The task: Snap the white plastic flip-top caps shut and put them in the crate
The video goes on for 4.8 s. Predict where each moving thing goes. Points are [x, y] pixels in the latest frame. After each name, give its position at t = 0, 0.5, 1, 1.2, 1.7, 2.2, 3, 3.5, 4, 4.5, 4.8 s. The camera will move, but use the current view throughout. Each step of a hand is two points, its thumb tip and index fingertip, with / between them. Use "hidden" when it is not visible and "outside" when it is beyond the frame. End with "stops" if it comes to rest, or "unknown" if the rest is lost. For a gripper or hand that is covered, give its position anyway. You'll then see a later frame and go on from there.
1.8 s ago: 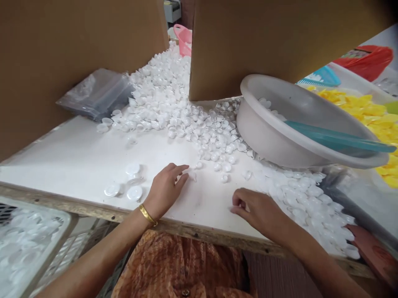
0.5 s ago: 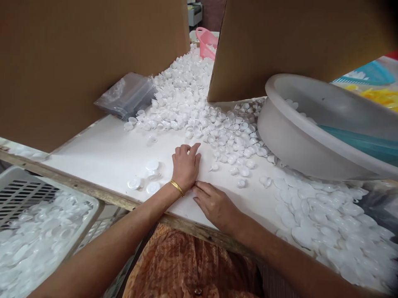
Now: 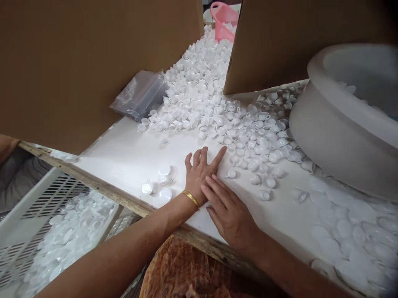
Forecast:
white plastic cap: hidden hidden hidden hidden [232, 192] [230, 196] [228, 192] [213, 189] [198, 186] [183, 183] [183, 183]
white plastic cap: hidden hidden hidden hidden hidden hidden hidden hidden hidden [254, 196] [229, 211]
left hand: [215, 166]/[224, 148] [211, 161]/[207, 146] [193, 159]/[190, 150] [193, 161]/[191, 154] [229, 193]/[235, 187] [233, 191]/[230, 183] [228, 187]/[230, 180] [236, 169]/[239, 160] [234, 170]/[234, 158] [222, 174]/[222, 165] [256, 183]/[257, 173]
right hand: [213, 205]/[202, 189] [233, 223]/[223, 209] [319, 231]/[321, 209] [292, 230]/[285, 214] [302, 220]/[286, 208] [239, 205]/[231, 196] [243, 211]/[232, 197] [239, 215]/[229, 199] [234, 216]/[225, 199] [254, 202]/[257, 197] [242, 217]/[241, 209]

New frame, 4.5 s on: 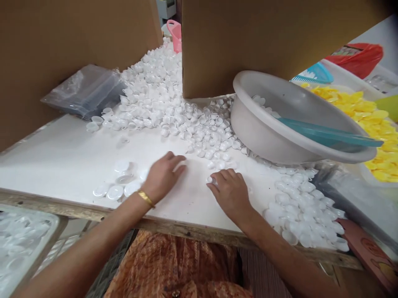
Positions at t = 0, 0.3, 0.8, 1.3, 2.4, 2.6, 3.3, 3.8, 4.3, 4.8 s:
white plastic cap: [211, 180] [191, 195] [190, 194] [189, 190] [176, 190] hidden hidden hidden hidden hidden
white plastic cap: hidden hidden hidden [190, 173] [190, 173] [190, 173] [190, 173] [189, 169] [194, 181] [191, 182]
left hand: [182, 164]/[183, 157] [211, 169]/[212, 161] [190, 171]/[194, 162] [185, 193]/[189, 186] [173, 176]/[178, 172] [178, 165]/[182, 156] [183, 165]/[185, 154] [187, 171]/[190, 163] [189, 186]/[194, 176] [180, 186]/[187, 180]
right hand: [210, 184]/[212, 179] [201, 196]/[200, 191] [233, 183]/[231, 179] [198, 194]/[193, 191] [186, 204]/[177, 195] [186, 204]/[177, 194] [185, 207]/[177, 195] [172, 215]/[162, 203] [227, 189]/[221, 184] [199, 183]/[192, 179]

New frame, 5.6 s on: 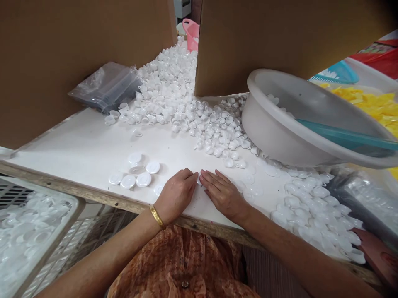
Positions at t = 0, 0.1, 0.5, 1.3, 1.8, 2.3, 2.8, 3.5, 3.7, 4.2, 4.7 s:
white plastic cap: [199, 179] [199, 179] [195, 180] [187, 183] hidden hidden hidden hidden hidden hidden hidden
white plastic cap: hidden hidden hidden hidden [257, 177] [243, 173] [205, 172] [201, 171] [200, 170] hidden hidden
left hand: [195, 182]/[200, 181] [195, 181]/[200, 179] [207, 154]/[206, 143] [194, 156]/[193, 149] [188, 168]/[190, 165] [212, 167]/[210, 177] [201, 166]/[199, 173] [199, 167]/[196, 168] [198, 166]/[196, 163] [204, 156]/[205, 140] [205, 160]/[209, 142]
right hand: [210, 189]/[199, 179] [210, 190]/[200, 179] [203, 195]/[195, 180] [194, 202]/[188, 181] [251, 178]/[253, 174] [250, 171]/[245, 179] [209, 171]/[206, 167] [202, 166]/[203, 168] [202, 166]/[203, 169] [198, 186]/[194, 178] [197, 178]/[183, 166]

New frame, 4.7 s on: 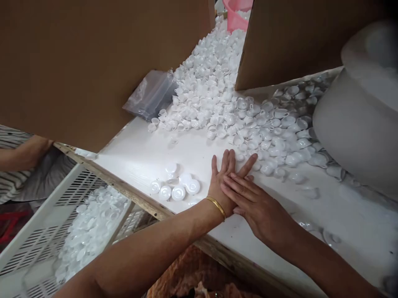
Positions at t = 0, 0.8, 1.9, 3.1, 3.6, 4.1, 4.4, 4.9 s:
white plastic cap: hidden hidden [271, 185] [241, 176] hidden hidden hidden [186, 188]
left hand: [249, 178]/[255, 156] [217, 160]/[220, 149] [281, 227]/[284, 221] [239, 173]/[240, 173] [246, 158]/[242, 156] [243, 161]/[241, 158] [227, 164]/[220, 161] [262, 191]/[268, 181]
right hand: [237, 203]/[220, 186] [201, 201]/[201, 198] [273, 187]/[272, 184] [249, 187]/[242, 180] [250, 192]/[243, 181] [245, 193]/[240, 184] [219, 209]/[213, 192] [304, 200]/[296, 190]

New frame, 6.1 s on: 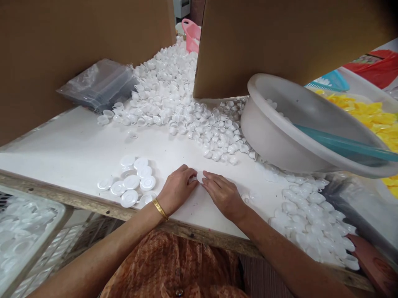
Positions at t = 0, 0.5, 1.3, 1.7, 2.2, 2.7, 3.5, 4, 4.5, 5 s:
white plastic cap: [200, 177] [201, 176] [196, 173] [196, 171] [196, 173] [194, 177] [191, 168] [195, 176] stops
left hand: [193, 179]/[197, 178] [200, 172]/[201, 176] [195, 170]/[195, 171] [194, 165]/[194, 167] [194, 169]/[194, 171] [197, 169]/[195, 175] [194, 168]/[191, 167] [194, 173]/[193, 173] [198, 158]/[200, 151] [198, 159]/[202, 150]
right hand: [207, 186]/[201, 182] [208, 185]/[203, 182] [204, 185]/[197, 178] [204, 181]/[199, 167] [206, 182]/[197, 175] [203, 186]/[194, 179] [205, 182]/[203, 166] [199, 184]/[198, 170] [202, 186]/[195, 181] [203, 186]/[195, 180]

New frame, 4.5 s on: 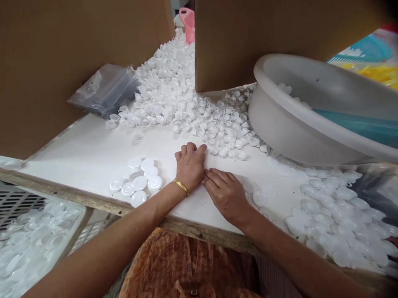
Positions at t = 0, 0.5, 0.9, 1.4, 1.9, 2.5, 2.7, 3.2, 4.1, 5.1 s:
white plastic cap: [201, 176] [201, 178] [201, 179] [207, 182] [197, 176] [160, 174] stops
white plastic cap: hidden hidden hidden hidden hidden [219, 150] [209, 158] [206, 171] [203, 168] hidden
left hand: [203, 155]/[206, 148] [204, 156]/[207, 147] [207, 158]/[207, 160] [221, 160]/[223, 163] [197, 168]/[194, 172] [215, 155]/[219, 147] [212, 161]/[212, 157] [198, 167]/[202, 166] [205, 168]/[200, 166] [208, 160]/[211, 143]
right hand: [209, 185]/[201, 180] [210, 184]/[201, 178] [203, 189]/[207, 170] [213, 190]/[217, 173] [203, 190]/[200, 181] [251, 187]/[250, 182] [249, 186]/[250, 183] [208, 166]/[210, 166] [202, 166]/[207, 165] [222, 174]/[218, 174]

